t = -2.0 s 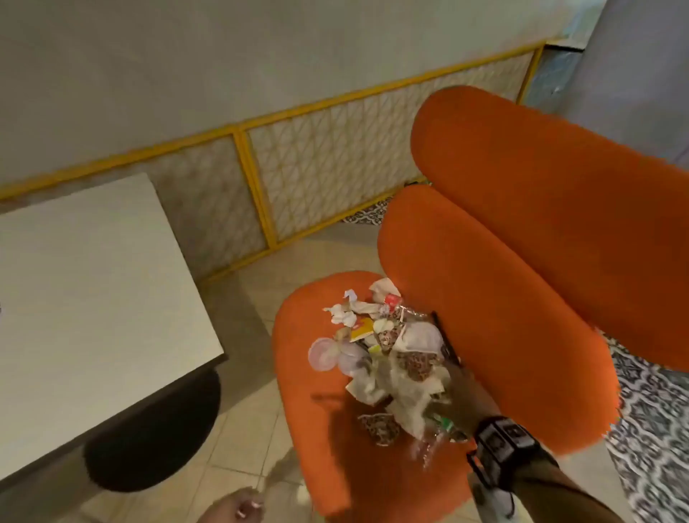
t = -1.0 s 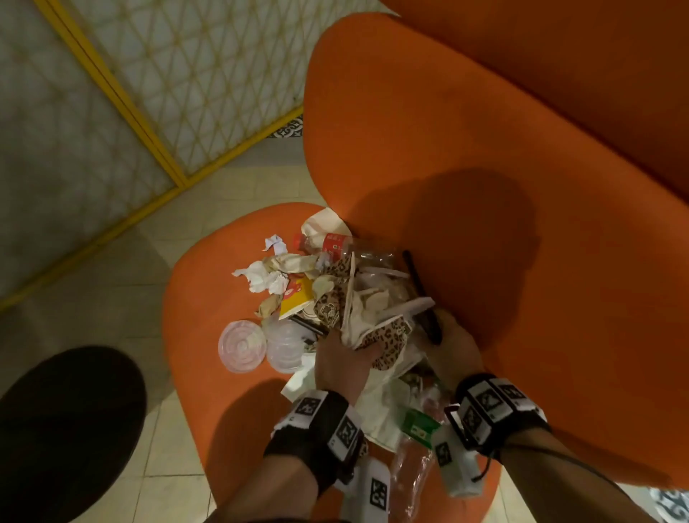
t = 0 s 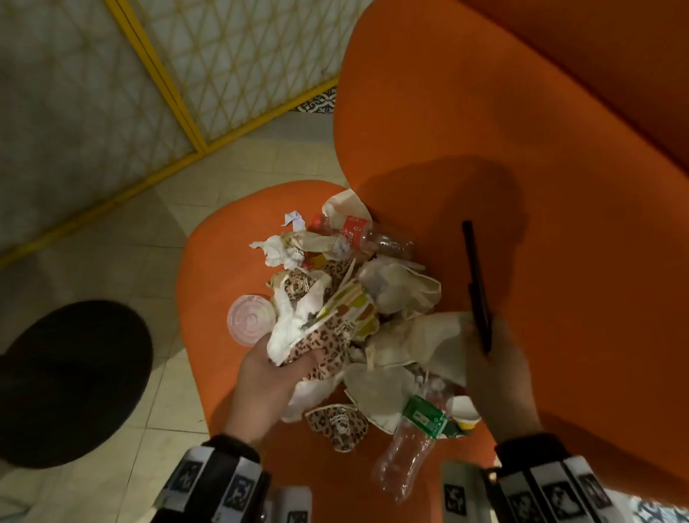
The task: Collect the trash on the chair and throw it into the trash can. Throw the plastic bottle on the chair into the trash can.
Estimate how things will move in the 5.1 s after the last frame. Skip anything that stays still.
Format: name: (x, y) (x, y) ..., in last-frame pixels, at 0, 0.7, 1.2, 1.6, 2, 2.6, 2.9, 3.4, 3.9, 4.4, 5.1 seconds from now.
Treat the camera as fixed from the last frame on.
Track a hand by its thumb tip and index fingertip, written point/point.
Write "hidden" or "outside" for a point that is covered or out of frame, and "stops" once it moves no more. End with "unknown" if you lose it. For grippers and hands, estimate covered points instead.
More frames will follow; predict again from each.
leopard-print paper cup with tissue: (321, 345) (337, 423) (270, 433) (249, 435) outside outside outside outside outside hidden hidden
black straw with paper and plastic scraps: (477, 289) (368, 357) (312, 407) (299, 398) (104, 497) outside outside outside outside hidden hidden
green-label plastic bottle: (418, 431) (418, 431) (418, 431) (418, 431) (418, 431) (418, 431) (418, 431) (418, 431) (418, 431) (418, 431) (439, 354)
red-label plastic bottle: (369, 236) (369, 236) (369, 236) (369, 236) (369, 236) (369, 236) (369, 236) (369, 236) (369, 236) (369, 236) (385, 245)
left hand: (320, 354)/(308, 329) (344, 431)/(323, 403) (275, 440)/(259, 433) (259, 440)/(250, 433) outside outside outside outside outside (275, 391)/(282, 390) (374, 245)/(382, 219)
right hand: (463, 322)/(460, 328) (367, 389)/(379, 383) (324, 441)/(346, 411) (324, 422)/(330, 420) (163, 510)/(176, 513) outside outside outside outside (383, 384)/(386, 362) (411, 364)/(462, 327)

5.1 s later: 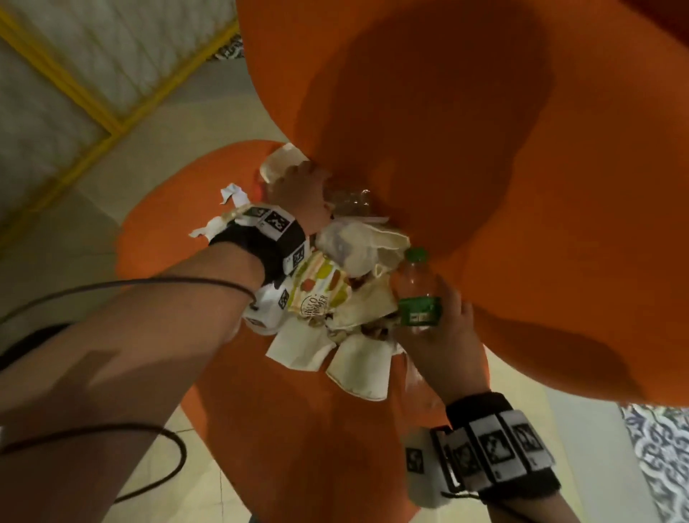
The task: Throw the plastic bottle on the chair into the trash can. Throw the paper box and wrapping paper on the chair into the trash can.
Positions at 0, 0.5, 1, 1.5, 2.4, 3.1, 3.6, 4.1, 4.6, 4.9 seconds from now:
green-label plastic bottle: (418, 307) (406, 233) (217, 317) outside outside stops
red-label plastic bottle: (339, 201) (325, 154) outside outside outside hidden hidden hidden hidden hidden
flattened white paper cup: (362, 367) (362, 367) (362, 367) (362, 367) (362, 367) (362, 367) (362, 367) (362, 367) (362, 367) (379, 374)
small flattened white paper cup: (300, 345) (300, 345) (300, 345) (300, 345) (300, 345) (300, 345) (290, 338) (326, 340) (315, 340) (304, 334)
yellow and white paper cup: (446, 360) (446, 360) (446, 360) hidden hidden hidden (433, 305) (393, 290) (397, 290) (412, 303)
left hand: (326, 205)/(328, 172) (323, 178)/(305, 139) outside outside outside (377, 374)/(313, 321) (367, 350)/(317, 317) (358, 360)/(294, 330) (345, 347)/(302, 332) (402, 384)/(355, 349)
right hand: (390, 326)/(437, 274) (378, 267)/(424, 200) (71, 478)/(114, 357) outside outside (395, 368)/(440, 311) (430, 329)/(437, 309) (347, 312)/(403, 284) (358, 316)/(395, 290) (392, 326)/(398, 320)

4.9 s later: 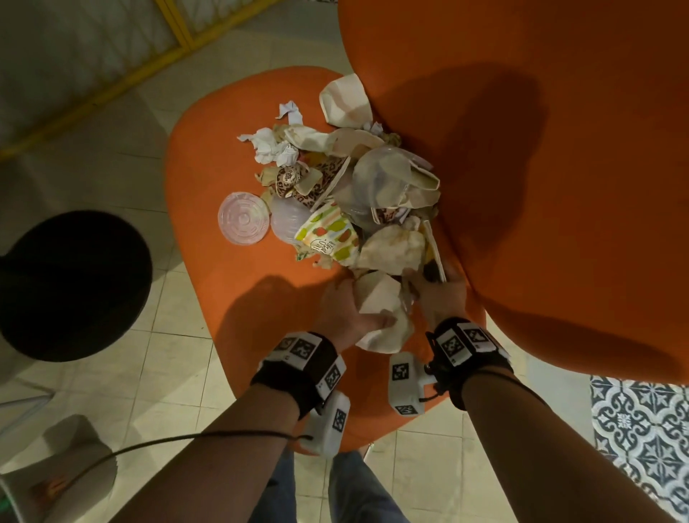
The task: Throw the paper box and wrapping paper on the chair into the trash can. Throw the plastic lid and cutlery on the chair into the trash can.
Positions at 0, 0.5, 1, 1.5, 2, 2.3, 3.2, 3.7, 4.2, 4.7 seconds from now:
flattened white paper cup: (382, 311) (368, 310) (316, 253) (325, 265) (306, 275) (238, 309) outside outside outside hidden
small flattened white paper cup: (324, 252) (311, 238) (299, 225) (317, 238) (288, 245) (245, 266) hidden hidden hidden hidden
colorful striped paper box: (328, 234) (328, 234) (313, 231) (301, 228) (266, 243) (156, 286) outside outside outside hidden
yellow and white paper cup: (433, 250) (437, 247) (415, 236) (404, 246) (435, 259) (376, 261) outside outside hidden hidden
stained beige wrapping paper: (392, 248) (392, 248) (377, 250) (370, 247) (386, 242) (305, 243) outside hidden hidden hidden
left hand: (402, 319)/(365, 284) (379, 317)/(354, 286) (323, 242)/(313, 244) (343, 258)/(320, 255) (317, 268)/(295, 254) (273, 292)/(252, 277) outside outside (41, 423)/(54, 411) (277, 265)/(239, 239)
right hand: (406, 271)/(413, 269) (427, 265)/(426, 258) (374, 251)/(426, 235) (382, 256)/(392, 262) (411, 262)/(416, 284) (345, 270)/(348, 284) outside outside (95, 378)/(87, 372) (347, 303)/(408, 258)

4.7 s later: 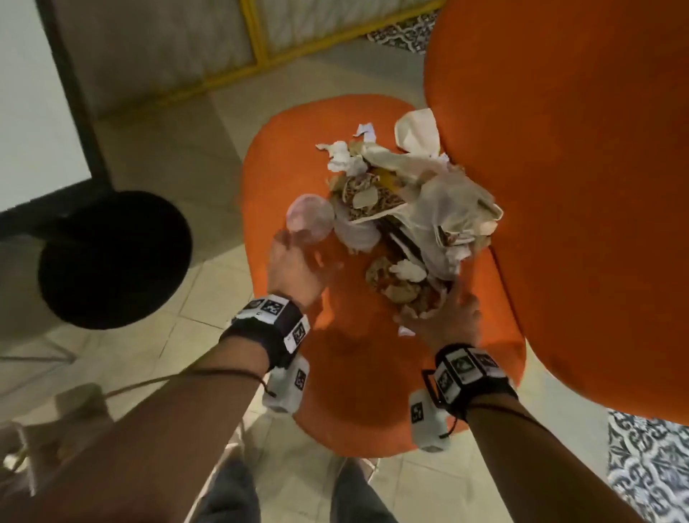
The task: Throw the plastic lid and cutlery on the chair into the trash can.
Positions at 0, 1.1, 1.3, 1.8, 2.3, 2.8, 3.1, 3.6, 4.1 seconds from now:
round clear plastic lid: (310, 218) (353, 217) (356, 223) (352, 237) (352, 253) (343, 252) (380, 290) (384, 288) (429, 312)
translucent plastic lid: (357, 231) (365, 237) (367, 242) (364, 257) (360, 273) (346, 282) (371, 313) (379, 318) (413, 335)
bunch of black straws, fork and crumpled paper: hidden (419, 279) (420, 281) (435, 296) (437, 292) (442, 276) (436, 280) (451, 305) (474, 310)
left hand: (342, 265)/(308, 236) (385, 205)/(346, 212) (377, 215)/(335, 209) (366, 235)/(338, 234) (364, 247)/(337, 241) (347, 260)/(327, 251) (386, 301)/(367, 281) (389, 298)/(372, 277) (432, 330)/(420, 284)
right hand: (397, 313)/(459, 280) (432, 307)/(458, 302) (434, 289)/(461, 301) (451, 316)/(457, 317) (455, 275)/(476, 273) (417, 287)/(468, 267) (416, 285)/(457, 263) (435, 309)/(456, 288) (461, 317)/(470, 301)

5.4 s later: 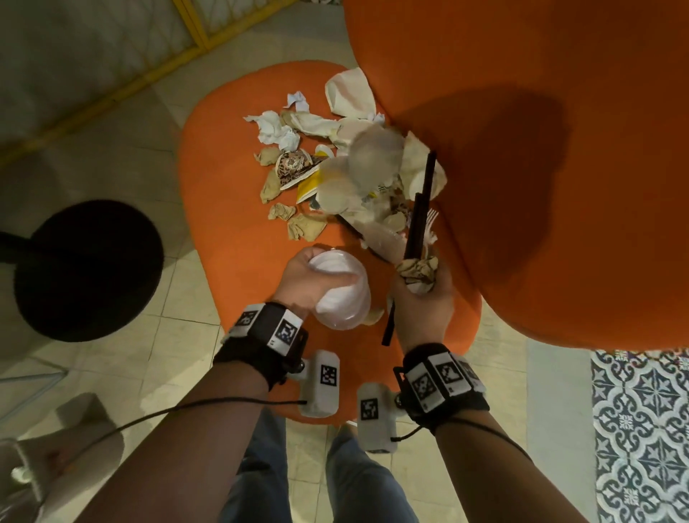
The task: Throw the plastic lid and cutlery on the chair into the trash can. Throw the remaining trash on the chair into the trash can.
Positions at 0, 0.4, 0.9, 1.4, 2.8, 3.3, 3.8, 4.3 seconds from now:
round clear plastic lid: (338, 280) (212, 318) outside outside hidden hidden hidden hidden
translucent plastic lid: (343, 304) (237, 335) outside outside hidden hidden hidden hidden
bunch of black straws, fork and crumpled paper: (416, 267) (287, 296) (22, 451) outside hidden hidden hidden hidden
bunch of brown paper and flattened cups: (307, 181) (307, 181) (307, 181) (307, 181) (307, 181) (304, 170) (327, 169) (330, 178)
left hand: (356, 273)/(334, 257) (234, 300)/(210, 291) outside outside (323, 237)/(301, 216) (303, 188)/(298, 179) (349, 224)/(334, 156) (321, 196)/(325, 168)
right hand: (396, 277)/(429, 250) (283, 309)/(308, 268) (23, 473)/(19, 435) outside (343, 302)/(381, 265) (390, 222)/(398, 211) (358, 239)/(384, 218) (361, 248)/(383, 233)

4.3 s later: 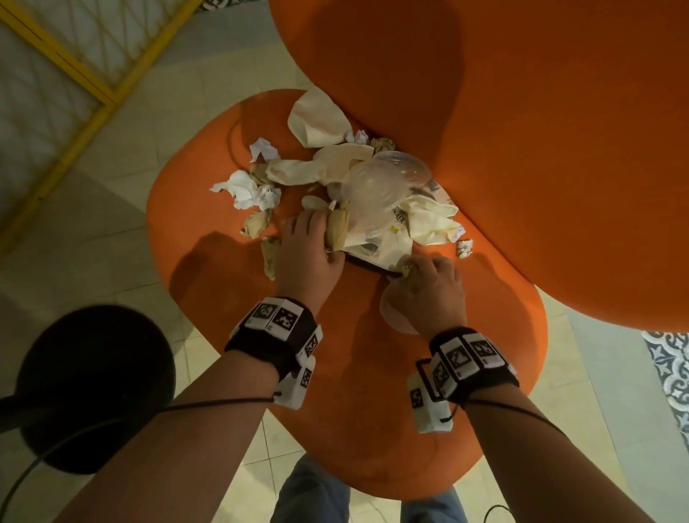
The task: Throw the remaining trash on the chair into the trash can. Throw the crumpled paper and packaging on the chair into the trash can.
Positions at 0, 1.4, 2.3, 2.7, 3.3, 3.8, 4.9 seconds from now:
bunch of brown paper and flattened cups: (336, 229) (322, 284) outside outside outside outside hidden
clear lid with black straw and brown paper: (401, 289) (408, 261) outside outside outside outside hidden
crumpled printed paper packaging: (385, 237) (385, 237) (385, 237) hidden hidden hidden (377, 216)
left hand: (335, 253)/(326, 221) (331, 301)/(304, 267) outside outside outside outside (320, 280)/(299, 239)
right hand: (394, 286)/(408, 260) (403, 269)/(413, 222) (191, 512)/(173, 464) outside outside outside (363, 264)/(397, 186)

